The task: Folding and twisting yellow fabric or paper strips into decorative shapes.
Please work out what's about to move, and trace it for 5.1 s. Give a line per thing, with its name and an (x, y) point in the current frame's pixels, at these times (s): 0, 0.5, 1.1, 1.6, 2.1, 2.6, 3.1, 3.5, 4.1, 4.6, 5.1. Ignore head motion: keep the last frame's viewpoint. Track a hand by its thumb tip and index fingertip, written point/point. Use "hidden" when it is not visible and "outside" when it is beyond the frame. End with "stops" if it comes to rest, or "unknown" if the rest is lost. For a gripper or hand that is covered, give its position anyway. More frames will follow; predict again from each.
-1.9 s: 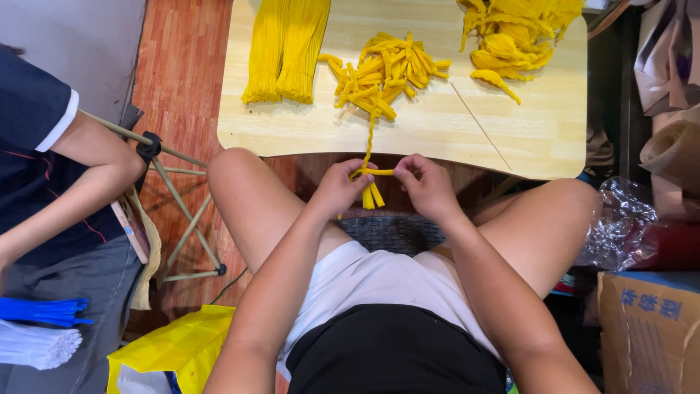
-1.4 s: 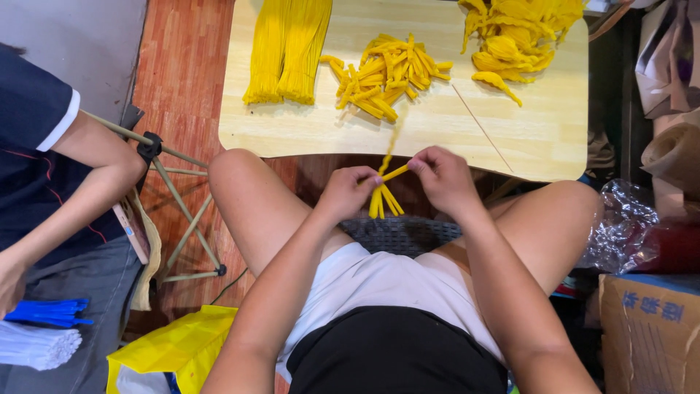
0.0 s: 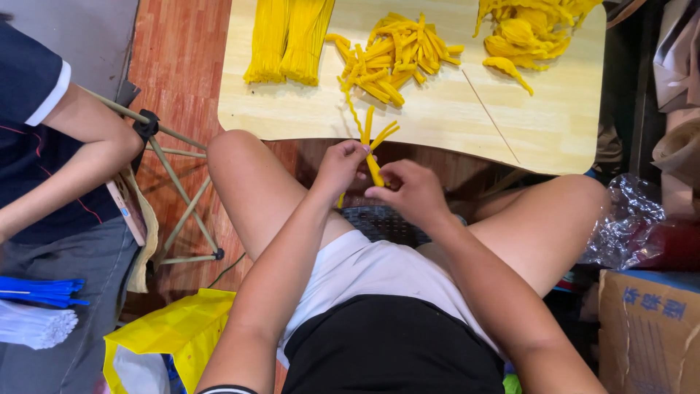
yellow pipe-cleaner bundle with twisted stem: (370, 153) (373, 155) (373, 157) (386, 172) (381, 167) (375, 163) (376, 163) (376, 162) (373, 164) (375, 164) (383, 159)
left hand: (367, 147)/(372, 152) (370, 150)/(375, 158) (373, 157)/(374, 163) (380, 174)/(382, 173) (374, 163)/(375, 165) (369, 158)/(371, 158) (371, 168)/(372, 167) (377, 167)/(373, 162) (374, 153)/(372, 156) (369, 149)/(371, 150) (381, 168)/(379, 156)
right hand: (369, 193)/(384, 174) (395, 169)/(393, 170) (395, 176)/(400, 175) (411, 161)/(411, 160) (397, 179)/(396, 174) (389, 173)/(386, 172) (393, 169)/(392, 168) (389, 167)/(387, 165) (379, 176)/(375, 174) (379, 178)/(375, 183) (384, 170)/(375, 175)

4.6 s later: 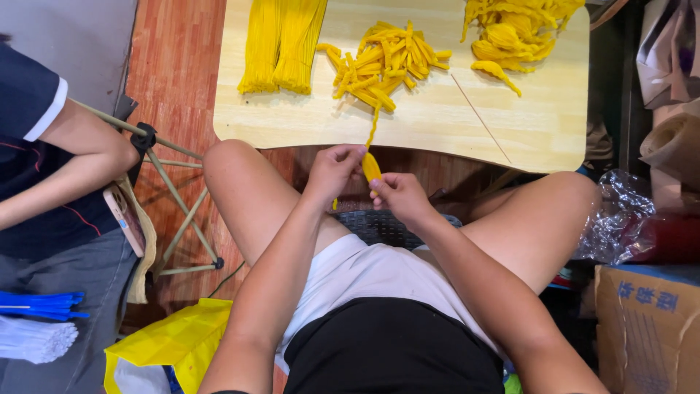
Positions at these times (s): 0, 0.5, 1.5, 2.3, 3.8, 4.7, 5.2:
yellow pipe-cleaner bundle with twisted stem: (370, 165) (378, 160) (380, 169) (373, 163) (368, 171) (379, 153) (374, 146)
left hand: (363, 150)/(366, 151) (376, 169)/(374, 157) (375, 173)/(388, 161) (371, 168)/(378, 150) (355, 144)/(368, 143) (388, 181)/(396, 155) (371, 171)/(386, 135)
right hand: (374, 179)/(370, 184) (379, 171)/(370, 177) (396, 164)/(390, 162) (378, 171)/(373, 172) (373, 181)/(367, 180) (391, 164)/(391, 161) (384, 162)/(395, 142)

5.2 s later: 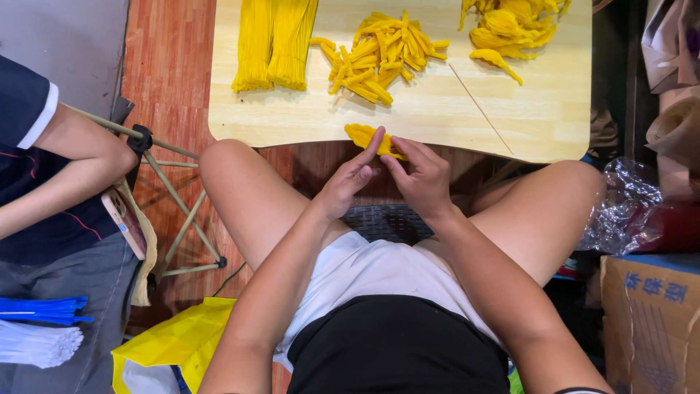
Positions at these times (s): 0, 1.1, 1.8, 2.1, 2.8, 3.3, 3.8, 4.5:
yellow pipe-cleaner bundle with twisted stem: (371, 140) (361, 181) (362, 187) (365, 186) (375, 175) (385, 179) (391, 191) (385, 178)
left hand: (368, 166)/(383, 129) (366, 183)/(368, 192) (369, 178)/(377, 191) (370, 181)/(376, 191) (372, 178)/(376, 190) (381, 181)/(384, 189) (399, 196)/(394, 193) (385, 181)/(384, 190)
right hand: (381, 157)/(392, 136) (373, 178)/(369, 175) (375, 177)/(373, 176) (377, 176)/(376, 175) (401, 172)/(400, 168) (389, 174)/(386, 177) (405, 180)/(406, 183) (388, 176)/(389, 171)

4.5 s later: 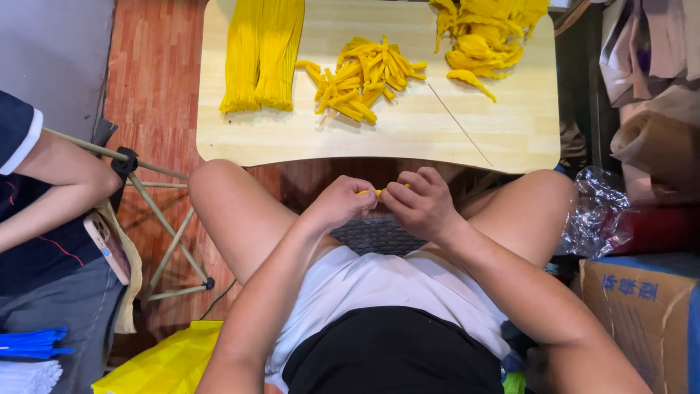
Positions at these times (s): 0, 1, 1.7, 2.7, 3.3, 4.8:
yellow pipe-cleaner bundle with twisted stem: (376, 194) (374, 202) (375, 202) (368, 194) (373, 161) (375, 166)
left hand: (375, 197)/(375, 206) (375, 202)/(374, 215) (377, 207)/(376, 217) (379, 201)/(377, 187) (386, 171)/(379, 159) (373, 170)/(373, 141)
right hand: (380, 193)/(380, 188) (385, 197)/(383, 193) (385, 200)/(379, 206) (388, 201)/(385, 212) (378, 175)/(376, 195) (381, 177)/(377, 191)

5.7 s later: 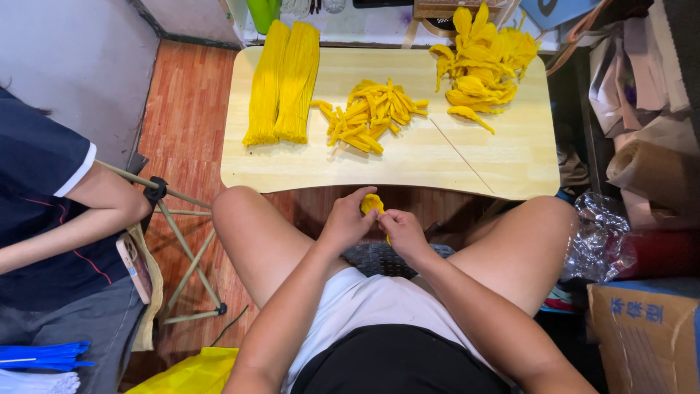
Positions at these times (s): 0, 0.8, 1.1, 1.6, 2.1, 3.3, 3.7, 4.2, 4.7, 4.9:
yellow pipe-cleaner bundle with twisted stem: (374, 207) (426, 139) (481, 72) (470, 77) stops
yellow pipe-cleaner bundle with twisted stem: hidden hidden hidden hidden (379, 110) (363, 190) (360, 186) (370, 211) (358, 202) (377, 203)
left hand: (377, 212)/(374, 189) (368, 188)/(366, 176) (366, 195)/(369, 196) (368, 195)/(369, 195) (355, 194)/(356, 195) (361, 194)/(357, 189) (358, 188)/(356, 182) (363, 200)/(366, 198) (354, 192)/(357, 193) (369, 201)/(367, 193)
right hand: (380, 217)/(379, 229) (434, 158)/(442, 159) (487, 90)/(501, 72) (409, 124)/(414, 112) (378, 111)/(377, 113) (369, 199)/(369, 191) (364, 196)/(366, 190) (375, 191)/(373, 190) (417, 164)/(414, 171) (384, 200)/(379, 193)

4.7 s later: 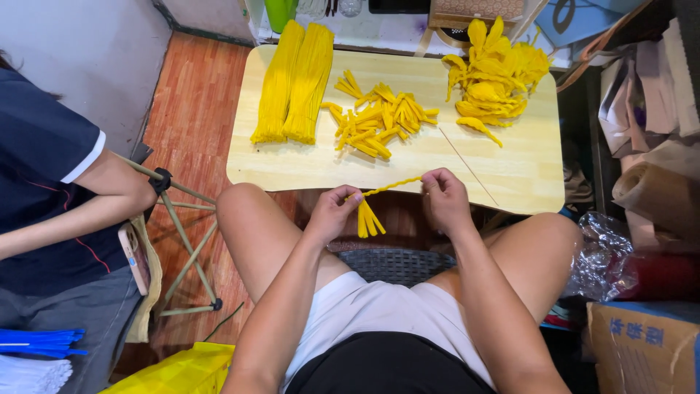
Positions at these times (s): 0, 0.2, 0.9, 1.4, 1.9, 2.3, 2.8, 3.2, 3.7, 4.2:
yellow pipe-cleaner bundle with twisted stem: (366, 208) (384, 210) (404, 197) (379, 208) (368, 204) (367, 203) (364, 206) (365, 203) (368, 204) (363, 199)
left hand: (363, 198)/(365, 199) (377, 207)/(375, 199) (348, 192)/(350, 184) (373, 204)/(375, 203) (360, 195)/(364, 202) (360, 195)/(362, 199) (369, 209)/(370, 195) (364, 193)/(370, 196) (366, 197)/(369, 201) (365, 193)/(369, 195)
right hand: (426, 174)/(423, 180) (392, 207)/(387, 200) (404, 183)/(404, 190) (371, 214)/(378, 194) (383, 217)/(386, 209) (382, 217)/(380, 209) (383, 205)/(381, 211) (389, 202)/(389, 208) (394, 195)/(392, 201) (388, 198)/(391, 196)

